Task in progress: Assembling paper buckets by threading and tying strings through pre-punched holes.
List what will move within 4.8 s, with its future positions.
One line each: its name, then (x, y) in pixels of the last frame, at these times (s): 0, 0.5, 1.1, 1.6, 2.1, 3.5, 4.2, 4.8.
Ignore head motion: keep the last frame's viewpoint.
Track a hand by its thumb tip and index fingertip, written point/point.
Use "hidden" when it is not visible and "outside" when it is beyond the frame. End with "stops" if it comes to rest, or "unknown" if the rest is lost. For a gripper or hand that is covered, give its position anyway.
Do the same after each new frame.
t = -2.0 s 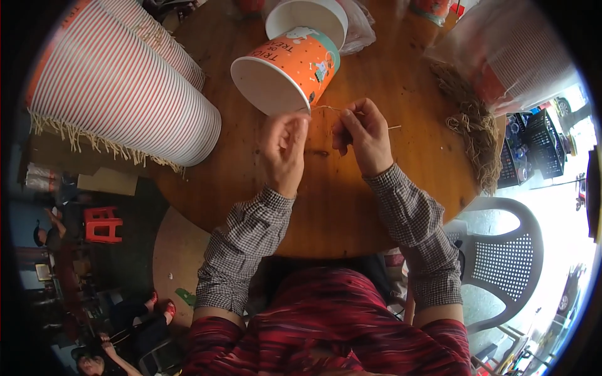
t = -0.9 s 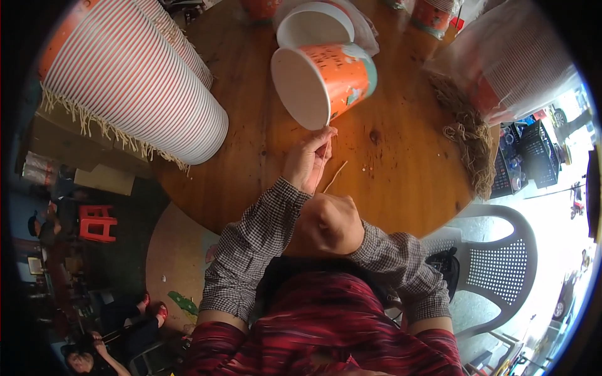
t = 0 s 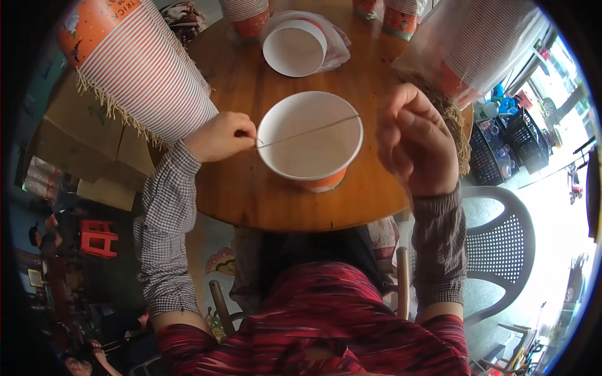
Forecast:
orange Halloween paper bucket: (310, 140) (273, 161) (272, 175) (271, 178) (271, 178) (268, 180) (286, 169) (287, 171)
piece of tan twine: (320, 129) (338, 146) (338, 194) (324, 226) (327, 228) (312, 183) (295, 188) (282, 170)
left hand: (254, 138)/(252, 136) (322, 174)/(324, 159) (332, 241)/(329, 236) (314, 250)/(309, 250) (319, 250)/(304, 255) (288, 204)/(290, 189) (292, 201)/(290, 195) (283, 181)/(279, 175)
right hand: (403, 114)/(388, 106) (377, 136)/(367, 129) (365, 216)/(359, 201) (325, 253)/(322, 246) (327, 258)/(325, 252) (306, 200)/(301, 202) (310, 181)/(312, 176) (295, 186)/(295, 177)

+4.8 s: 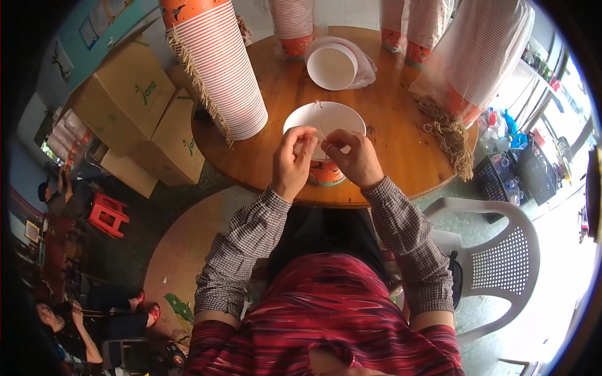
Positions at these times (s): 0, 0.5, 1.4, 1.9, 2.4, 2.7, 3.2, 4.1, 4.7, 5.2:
orange Halloween paper bucket: (325, 133) (327, 133) (326, 138) (327, 137) (329, 131) (326, 135) (330, 134) (327, 138) (300, 131) (318, 123)
piece of tan twine: (321, 133) (330, 133) (330, 138) (330, 139) (333, 139) (330, 132) (332, 129) (330, 132) (304, 132) (316, 119)
left hand: (320, 141)/(318, 137) (330, 149)/(322, 135) (328, 143)/(330, 147) (328, 143)/(330, 146) (322, 140)/(321, 137) (329, 159)/(331, 159) (330, 162)/(332, 159) (325, 153)/(324, 149) (321, 149)/(326, 154) (325, 143)/(331, 149)
right hand: (328, 147)/(329, 143) (334, 139)/(335, 135) (360, 148)/(360, 137) (348, 145)/(348, 142) (359, 140)/(361, 136) (350, 171)/(348, 163) (340, 158)/(335, 152) (337, 157)/(340, 152) (331, 155)/(332, 149) (338, 146)/(337, 142)

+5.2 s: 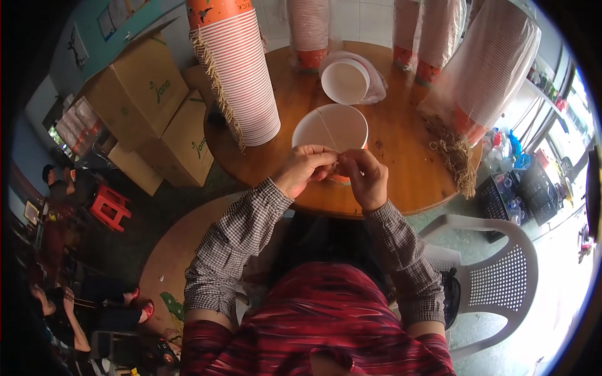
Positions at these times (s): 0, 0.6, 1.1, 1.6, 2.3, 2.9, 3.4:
orange Halloween paper bucket: (330, 135) (336, 137) (339, 144) (335, 149) (336, 149) (327, 151) (328, 150)
piece of tan twine: (328, 132) (338, 138) (341, 143) (340, 146) (342, 144) (340, 145) (335, 147)
left hand: (335, 155)/(340, 161) (339, 157)/(346, 160) (346, 162)/(349, 168) (341, 161)/(346, 167) (344, 165)/(350, 167) (339, 172)/(337, 169) (337, 174)/(338, 170)
right hand: (347, 158)/(347, 154) (349, 172)/(353, 157) (349, 170)/(355, 162) (348, 175)/(354, 163) (353, 173)/(354, 168) stops

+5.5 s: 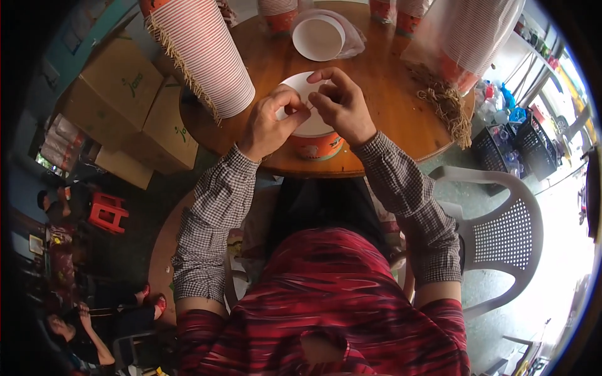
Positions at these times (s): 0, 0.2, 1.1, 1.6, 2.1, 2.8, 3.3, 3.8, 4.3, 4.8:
orange Halloween paper bucket: (312, 117) (311, 115) (303, 95) (282, 25) outside outside outside stops
piece of tan twine: (309, 106) (327, 96) (285, 44) (266, 23) (230, 3) outside (155, 10) hidden hidden hidden
left hand: (308, 112)/(300, 109) (301, 122)/(295, 120) (293, 106)/(292, 100) (256, 53)/(245, 46) (294, 103)/(292, 95) (304, 107)/(303, 97) (297, 106)/(296, 97) (301, 94)/(298, 87) (295, 70)/(291, 63) (296, 60)/(288, 54)
right hand: (312, 94)/(313, 82) (339, 75)/(342, 63) (351, 123)/(355, 115) (317, 34)/(319, 36) unknown

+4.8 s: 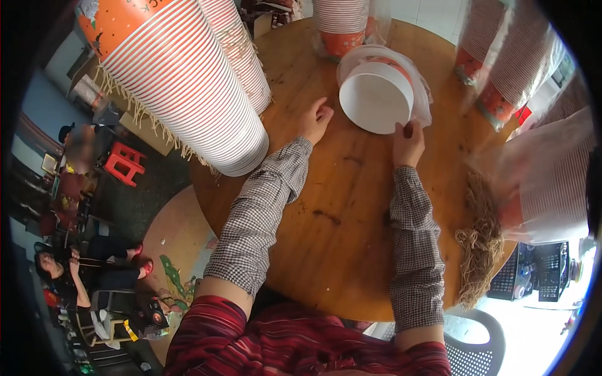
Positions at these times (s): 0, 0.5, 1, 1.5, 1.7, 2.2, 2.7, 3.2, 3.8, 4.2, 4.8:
orange Halloween paper bucket: (375, 98) (381, 110) (388, 125) (379, 129) (368, 139) (352, 150) (386, 150) stops
piece of tan twine: hidden hidden hidden hidden hidden hidden (406, 220) (409, 223) (421, 220) (428, 218) (422, 254)
bundle of tan twine: (481, 240) (481, 240) (481, 240) (481, 240) (481, 240) (488, 250) (455, 251) (453, 252) (485, 247) (478, 249) (470, 243)
left hand: (336, 112)/(330, 99) (357, 127)/(354, 115) (358, 141)/(355, 123) (352, 140)/(349, 132) (336, 142)/(338, 131) (322, 158)/(324, 151) (329, 172)/(319, 174) (361, 209)/(368, 199) (313, 147)/(321, 162) (392, 223)/(401, 213) (408, 254)/(408, 252)
right hand: (400, 124)/(409, 126) (411, 135)/(418, 139) (413, 151)/(430, 135) (392, 150)/(421, 134) (396, 159)/(419, 144) (472, 209)/(473, 212) (361, 210)/(366, 204) (370, 212)/(373, 206) (469, 207)/(470, 212) (450, 211)/(450, 208) (455, 253)/(457, 247)

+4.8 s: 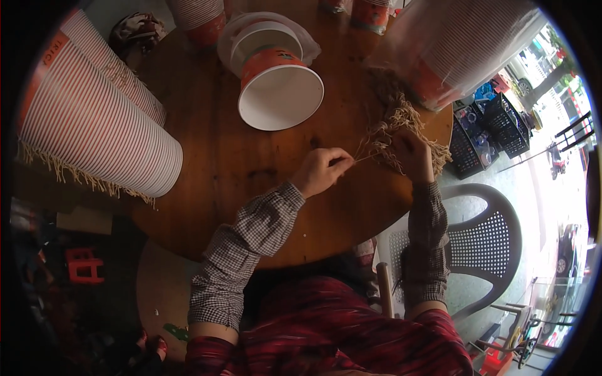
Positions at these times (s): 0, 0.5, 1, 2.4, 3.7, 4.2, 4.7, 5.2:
orange Halloween paper bucket: (279, 91) (279, 91) (279, 91) (279, 91) (279, 91) (212, 122) (218, 116) (218, 117)
piece of tan twine: (366, 157) (335, 162) (292, 174) (283, 189) (318, 137) (310, 115) (311, 120) (311, 120)
bundle of tan twine: (404, 127) (421, 125) (412, 123) stops
left hand: (352, 164)/(352, 163) (275, 183)/(275, 184) (284, 187)/(286, 182) (268, 144)/(265, 147) (289, 133)/(286, 120) (254, 140)/(245, 125) (248, 151)/(240, 132) (250, 152)/(243, 133)
right hand: (397, 142)/(394, 135) (399, 134)/(393, 130) (297, 144)/(290, 159) (278, 148)/(281, 141) (338, 79)/(336, 79) (260, 129)/(260, 132) (254, 139)/(255, 135) (255, 137)/(256, 136)

